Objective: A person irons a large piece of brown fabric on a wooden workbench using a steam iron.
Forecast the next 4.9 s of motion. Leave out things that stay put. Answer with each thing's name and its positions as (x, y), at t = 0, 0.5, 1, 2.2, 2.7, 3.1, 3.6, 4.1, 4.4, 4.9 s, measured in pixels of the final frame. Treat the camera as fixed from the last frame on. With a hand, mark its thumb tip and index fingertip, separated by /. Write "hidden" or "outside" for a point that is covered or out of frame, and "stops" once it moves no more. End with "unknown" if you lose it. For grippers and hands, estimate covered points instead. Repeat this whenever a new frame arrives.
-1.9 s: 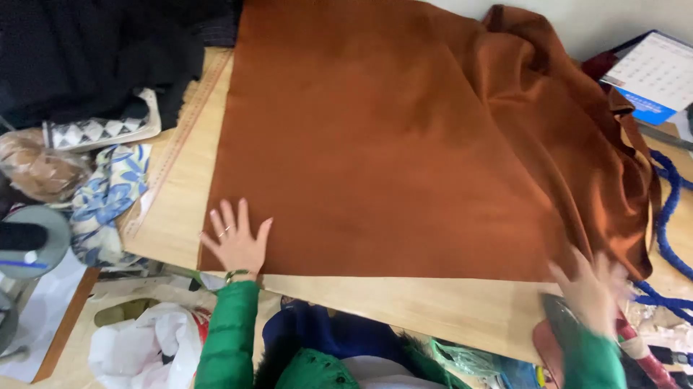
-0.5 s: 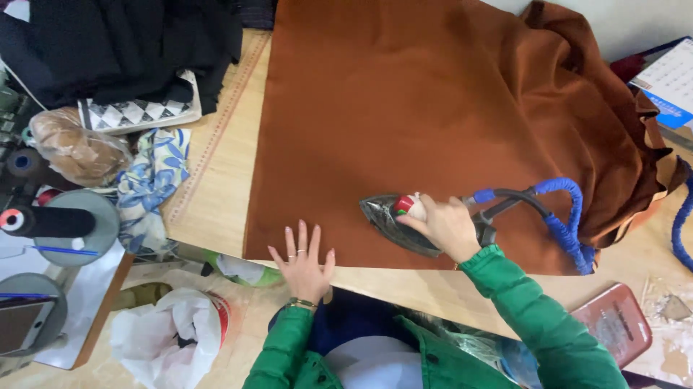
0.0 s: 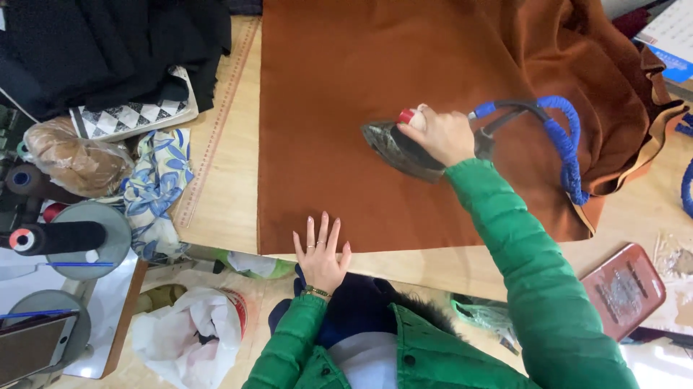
steam iron with red knob and blue hose: (420, 149) (413, 211) (425, 204) (448, 248) (376, 221) (374, 221) (386, 255) (339, 256) (326, 254) (328, 259)
left hand: (346, 242)/(340, 219) (345, 243)/(340, 221) (356, 252)/(358, 236) (372, 275)/(347, 258) (365, 281)/(342, 263) (364, 282)/(343, 264) (356, 295)/(332, 280) (344, 284)/(335, 268) stops
right hand: (399, 129)/(423, 112) (396, 208)/(416, 185) (406, 198)/(424, 172) (424, 250)/(437, 220) (346, 215)/(361, 185) (342, 215)/(360, 186) (364, 255)/(372, 220) (310, 258)/(318, 220) (298, 256)/(308, 217) (302, 268)/(308, 232)

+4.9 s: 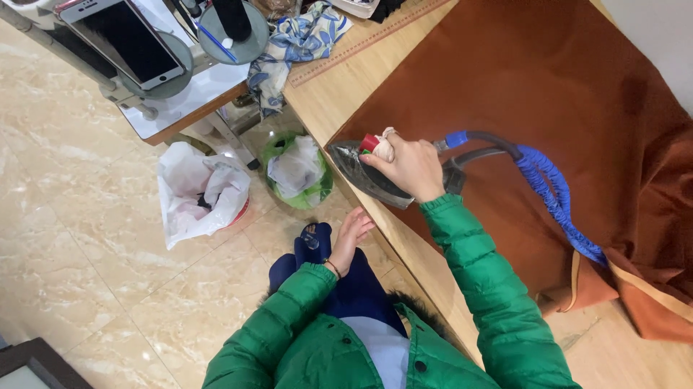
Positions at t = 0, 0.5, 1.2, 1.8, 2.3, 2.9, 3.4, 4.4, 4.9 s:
steam iron with red knob and blue hose: (386, 171) (390, 153) (395, 127) (401, 130) (430, 90) (413, 117) (442, 81) (441, 69) (429, 88)
left hand: (361, 218)/(361, 207) (360, 217)/(345, 196) (337, 167)/(341, 143) (345, 150)/(347, 138) (361, 122)/(371, 102) (362, 126)/(363, 109) (363, 125)/(366, 100) (364, 122)/(371, 94) (365, 127)/(374, 100)
right hand: (363, 160)/(385, 143) (368, 134)/(397, 118) (377, 110)/(409, 109) (385, 117)/(414, 127) (418, 68)/(448, 76) (400, 100)/(428, 111) (435, 51)/(460, 69) (437, 39)/(466, 48) (420, 63)/(448, 77)

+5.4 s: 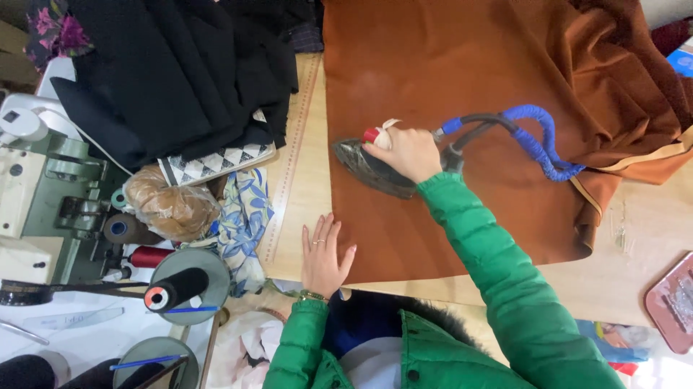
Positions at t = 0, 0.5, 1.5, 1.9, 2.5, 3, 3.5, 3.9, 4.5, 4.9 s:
steam iron with red knob and blue hose: (388, 164) (400, 236) (396, 266) (397, 268) (423, 257) (455, 202) (471, 256) (454, 188) (436, 101) (438, 96)
left hand: (356, 246)/(339, 223) (329, 244)/(323, 224) (321, 244)/(319, 228) (322, 243)/(320, 228) (359, 251)/(353, 224) (363, 252)/(356, 227) (365, 249)/(355, 225) (364, 249)/(349, 222) (356, 246)/(335, 219) (331, 191)/(321, 171)
right hand: (365, 149)/(391, 143) (377, 241)/(400, 221) (378, 277)/(399, 254) (378, 280)/(397, 255) (401, 253)/(428, 238) (434, 193)/(458, 181) (450, 258)/(474, 239) (430, 175)/(456, 163) (415, 72)/(443, 73) (417, 69)/(444, 69)

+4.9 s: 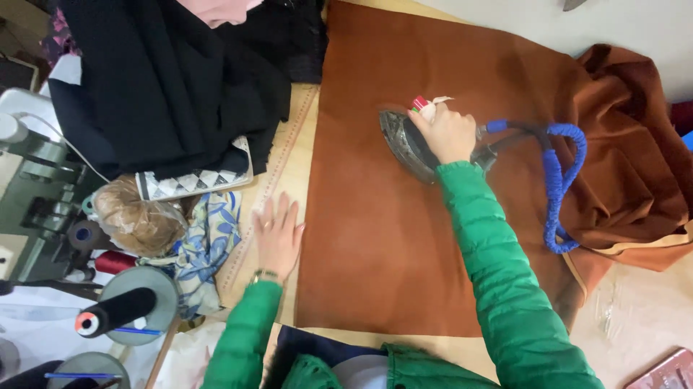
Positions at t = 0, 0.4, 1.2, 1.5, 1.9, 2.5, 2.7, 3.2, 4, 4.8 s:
steam iron with red knob and blue hose: (427, 145) (421, 162) (421, 165) (421, 150) (446, 129) (445, 262) (448, 277) (568, 369) outside hidden
large brown fabric: (493, 184) (493, 184) (493, 184) (493, 184) (493, 184) (493, 184) (493, 184) (493, 184) (493, 184) (512, 198)
left hand: (303, 223)/(296, 202) (317, 121)/(320, 102) (310, 59)/(312, 50) (350, 128)/(340, 97) (366, 268)/(363, 231) (364, 270)/(362, 234) (363, 269)/(360, 234) (407, 302)/(399, 268) (480, 332)/(497, 308) (558, 329)/(567, 318)
right hand: (408, 115)/(438, 118) (408, 139)/(438, 134) (405, 157)/(437, 155) (404, 137)/(434, 136) (430, 109)/(453, 105) (423, 263)/(453, 240) (424, 286)/(449, 255) (559, 355)/(557, 329) outside outside

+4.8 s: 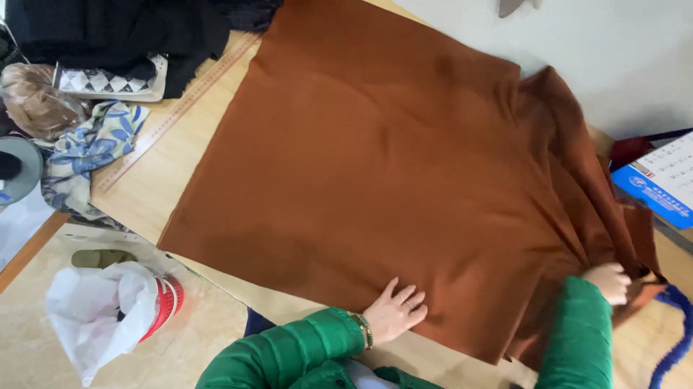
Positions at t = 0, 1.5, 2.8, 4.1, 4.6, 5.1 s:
steam iron with red knob and blue hose: hidden outside (432, 186) (356, 302) (357, 273) (392, 180)
large brown fabric: (417, 189) (426, 166) stops
left hand: (411, 317)/(424, 307) (263, 250)/(258, 221) (289, 207)/(297, 174) (293, 201)/(300, 172) (293, 200)/(299, 170) (312, 179)/(313, 151)
right hand: (616, 270)/(616, 271) outside (432, 158)/(458, 173) (317, 310)/(348, 294) (337, 262)/(369, 272) (382, 157)/(413, 168)

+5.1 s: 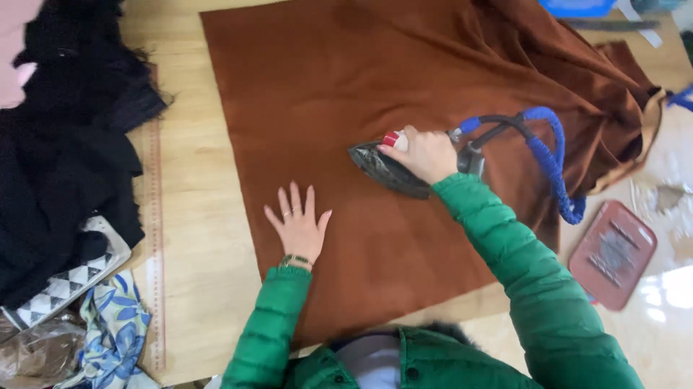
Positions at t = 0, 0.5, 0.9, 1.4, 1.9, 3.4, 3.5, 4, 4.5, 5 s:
steam iron with red knob and blue hose: (407, 165) (383, 89) (375, 55) (367, 120) (331, 78) (293, 143) (288, 138) (290, 172) (290, 191) (273, 122)
left hand: (331, 212)/(311, 188) (279, 124)/(263, 105) (274, 113)/(246, 96) (268, 100)/(247, 83) (304, 141)/(275, 124) (305, 209)/(271, 193) (306, 209)/(270, 192) (313, 224)/(278, 206) (313, 234)/(281, 220) (304, 217)/(268, 200)
right hand: (381, 152)/(411, 140) (355, 71)/(385, 63) (346, 30)/(378, 27) (344, 114)/(368, 100) (300, 56)/(331, 53) (270, 147)/(293, 123) (263, 138)/(288, 116) (267, 180)/(288, 152) (269, 203)/(292, 176) (237, 111)/(269, 95)

